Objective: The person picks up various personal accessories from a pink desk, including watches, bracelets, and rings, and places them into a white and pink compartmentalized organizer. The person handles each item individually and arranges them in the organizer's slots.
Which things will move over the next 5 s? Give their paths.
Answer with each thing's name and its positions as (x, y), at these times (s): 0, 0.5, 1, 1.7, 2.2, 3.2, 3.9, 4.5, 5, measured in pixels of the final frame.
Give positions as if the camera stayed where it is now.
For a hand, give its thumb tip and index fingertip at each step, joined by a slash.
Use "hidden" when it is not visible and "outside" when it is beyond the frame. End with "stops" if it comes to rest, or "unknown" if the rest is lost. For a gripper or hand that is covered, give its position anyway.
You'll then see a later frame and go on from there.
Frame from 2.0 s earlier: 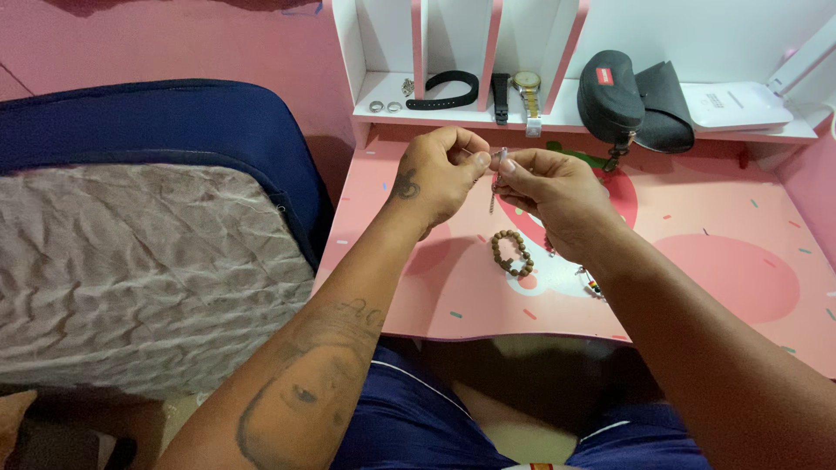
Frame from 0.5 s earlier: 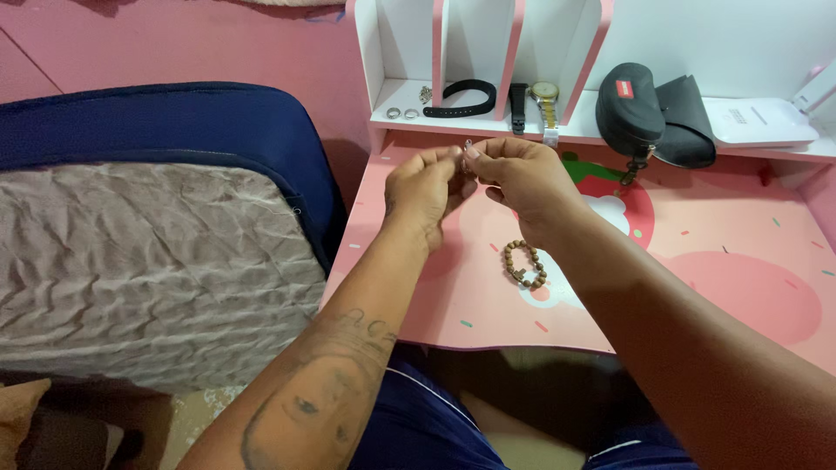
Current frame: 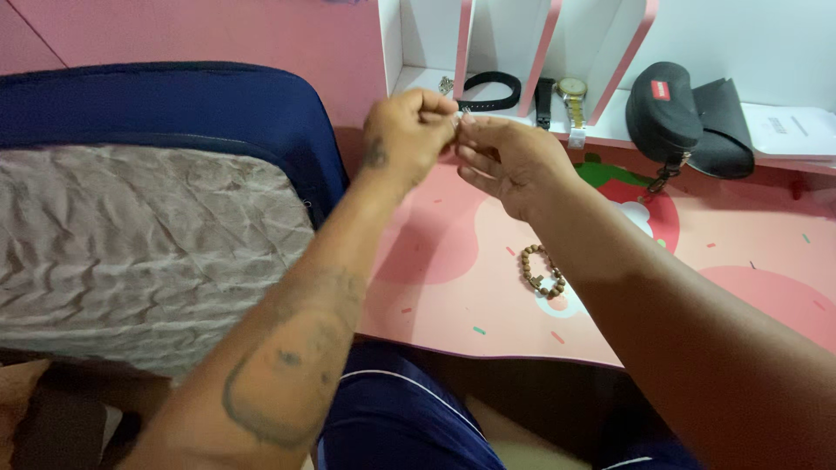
silver chain bracelet: (464, 116) hidden hidden (437, 91) stops
thin wire bangle with colored beads: (635, 309) (635, 309) (635, 309) (645, 304) (640, 270) (572, 223) (523, 191) (530, 176) (524, 178)
left hand: (453, 115)/(454, 108) (436, 77)/(431, 64) (422, 73)/(426, 72) (559, 252)/(564, 239) (631, 254)/(628, 230) (545, 219)/(541, 215) (508, 201)/(505, 197) (512, 190)/(513, 183) (510, 190)/(509, 184)
right hand: (466, 119)/(464, 121) (495, 173)/(490, 180) (577, 181)/(571, 182) (667, 281)/(648, 276) (645, 251)/(645, 248) (596, 222)/(580, 217) (549, 184)/(538, 173) (551, 158)/(532, 152) (548, 163)/(533, 148)

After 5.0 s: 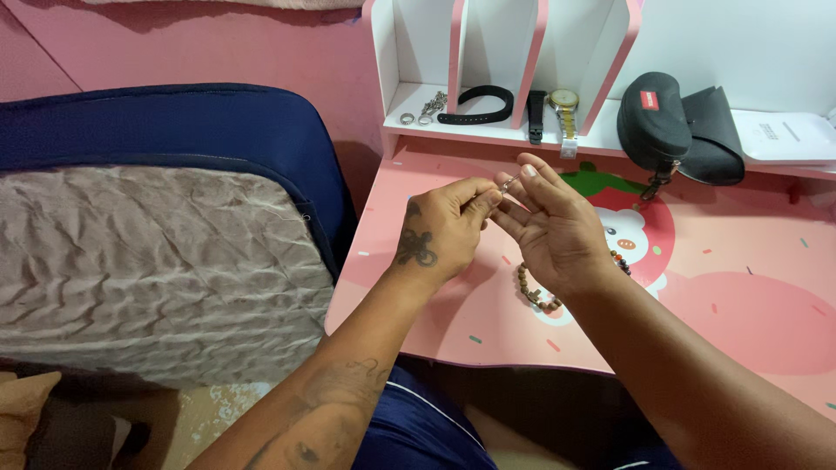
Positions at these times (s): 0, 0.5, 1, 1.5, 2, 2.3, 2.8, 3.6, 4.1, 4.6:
thin wire bangle with colored beads: (511, 185) (521, 179) (523, 177) (509, 193) (426, 119) (418, 85) (421, 58) hidden hidden hidden
left hand: (498, 196)/(498, 191) (510, 188)/(510, 183) (513, 181)/(514, 178) (498, 193)/(497, 193) (427, 126)/(425, 129) (415, 101)/(412, 107) (419, 72)/(416, 78) (401, 100)/(409, 93) (406, 102)/(412, 95) (431, 96)/(424, 100)
right hand: (533, 171)/(521, 158) (541, 163)/(529, 148) (540, 163)/(530, 146) (526, 185)/(512, 176) (486, 146)/(481, 137) (464, 133)/(459, 131) (430, 103)/(417, 112) (433, 113)/(421, 121) (446, 115)/(435, 121) (468, 115)/(458, 118)

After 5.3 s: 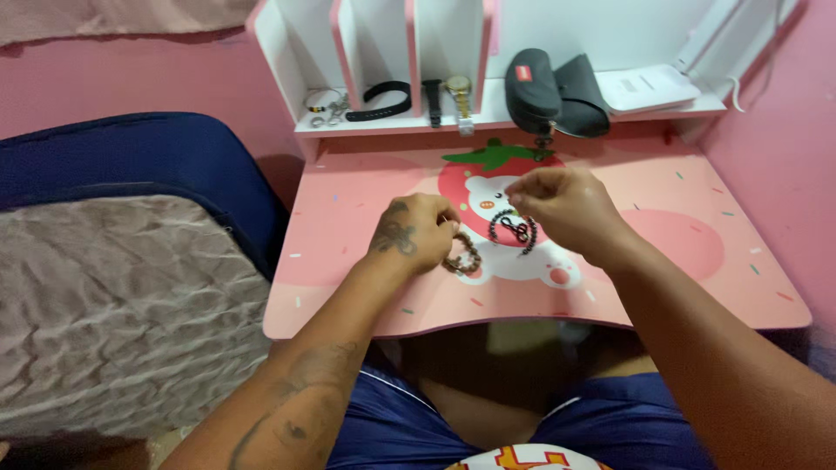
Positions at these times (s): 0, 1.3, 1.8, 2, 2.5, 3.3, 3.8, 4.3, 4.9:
dark bead bracelet with colored beads: (512, 228) (508, 205) (494, 216) stops
left hand: (453, 227)/(454, 224) (495, 188)/(498, 188) (486, 195)/(487, 193) (483, 191)/(489, 190) (487, 201)/(484, 201) (491, 207)/(493, 208) (487, 208)/(484, 206) stops
right hand: (513, 198)/(509, 196) (521, 187)/(515, 184) (501, 200)/(496, 194) (500, 197)/(496, 194) (493, 204)/(491, 199) (506, 202)/(503, 201) (503, 199)/(495, 203) (496, 200)/(488, 207) (492, 195)/(486, 211)

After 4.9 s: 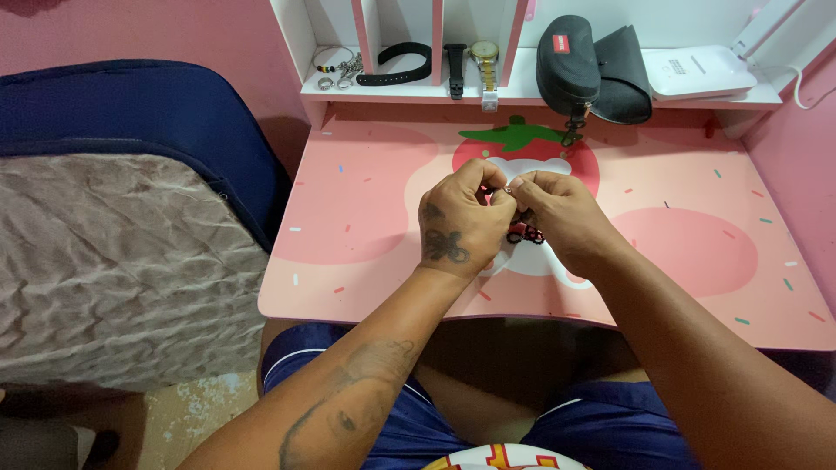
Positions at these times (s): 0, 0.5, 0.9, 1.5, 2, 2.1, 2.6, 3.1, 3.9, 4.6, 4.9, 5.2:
dark bead bracelet with colored beads: (509, 206) (507, 208) (477, 191) (408, 168) (389, 56) (389, 39) hidden hidden (402, 61) stops
thin black bead bracelet: (525, 234) (525, 234) (525, 234) (525, 234) (525, 234) (525, 234) (525, 234) (525, 234) (525, 234) (515, 199) (517, 173) (516, 155)
left hand: (504, 193)/(500, 188) (500, 189)/(494, 186) (459, 172)/(461, 163) (397, 134)/(400, 141) (376, 37)/(383, 48) (379, 33)/(382, 40) (396, 57)/(399, 60) (389, 71)/(399, 63) (462, 215)/(464, 202) (511, 200)/(509, 196) (515, 196)/(513, 169) (491, 158)/(491, 162)
right hand: (513, 181)/(504, 197) (511, 180)/(504, 203) (486, 167)/(479, 156) (429, 159)/(417, 152) (432, 126)/(423, 121) (433, 124)/(423, 121) (438, 123)/(429, 119) (442, 118)/(437, 112) (543, 209)/(536, 206) (528, 181)/(524, 177) (530, 151)/(524, 144) (554, 136)/(540, 130)

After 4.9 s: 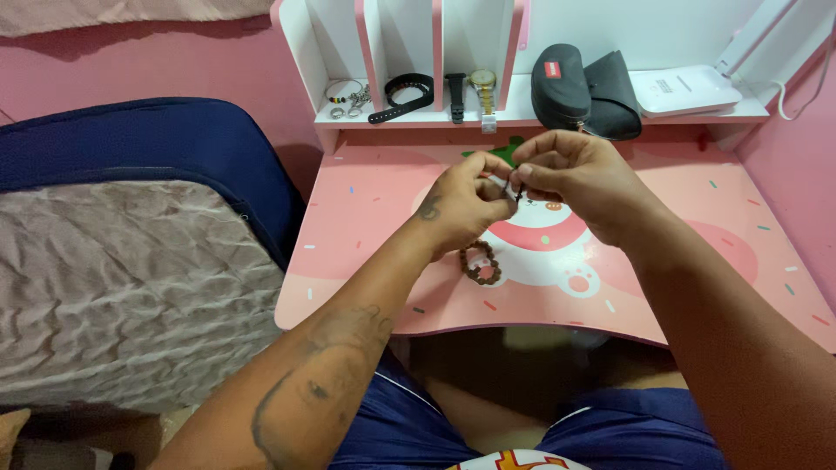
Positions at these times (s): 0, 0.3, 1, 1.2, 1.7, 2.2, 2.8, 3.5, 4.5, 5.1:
thin black bead bracelet: (515, 188) (512, 171) (456, 185) (446, 186) (429, 152) (427, 122) (417, 107) (406, 89) stops
brown wooden bead bracelet: (479, 262) (479, 262) (479, 262) (479, 262) (479, 262) (479, 262) (479, 262) (479, 262) (486, 245) (470, 207)
left hand: (513, 209)/(510, 184) (490, 174)/(490, 179) (449, 164)/(452, 170) (444, 172)/(451, 157) (413, 149)/(416, 138) (427, 126)/(425, 120) (402, 80)/(400, 72) (418, 148)/(421, 149) (472, 244)/(469, 242) (455, 208)/(457, 203)
right hand: (524, 167)/(519, 161) (546, 153)/(533, 148) (465, 168)/(462, 162) (448, 173)/(442, 164) (446, 133)/(451, 130) (429, 122)/(433, 103) (458, 164)/(458, 159) (487, 196)/(491, 193) (492, 230)/(490, 228) (489, 204)/(485, 190)

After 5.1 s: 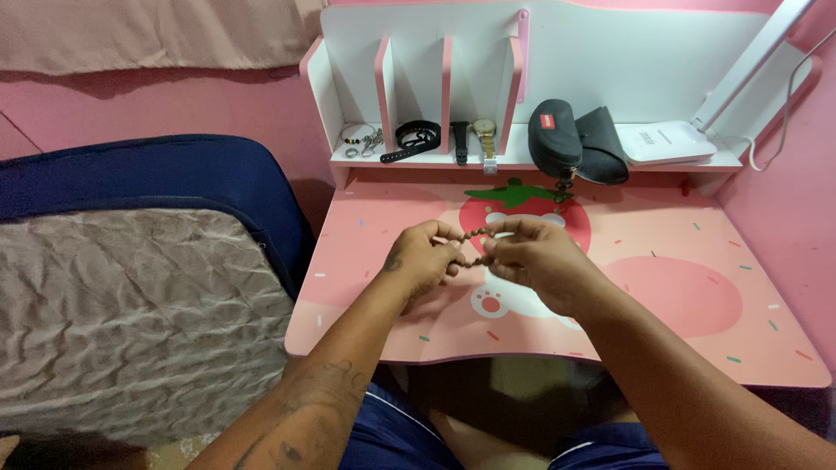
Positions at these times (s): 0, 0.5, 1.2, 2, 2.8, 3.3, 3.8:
brown wooden bead bracelet: (475, 247) (464, 214) (415, 137) (414, 126) stops
left hand: (461, 247)/(462, 243) (447, 219)/(447, 216) (400, 139)/(401, 135) (406, 124)/(402, 127) (409, 138)/(404, 142) (414, 142)/(407, 138) (420, 200)/(410, 178)
right hand: (493, 244)/(490, 231) (485, 204)/(482, 196) (433, 151)/(440, 133) (436, 140)/(438, 129) (430, 136)/(427, 129) (427, 138)/(423, 131) (468, 182)/(471, 168)

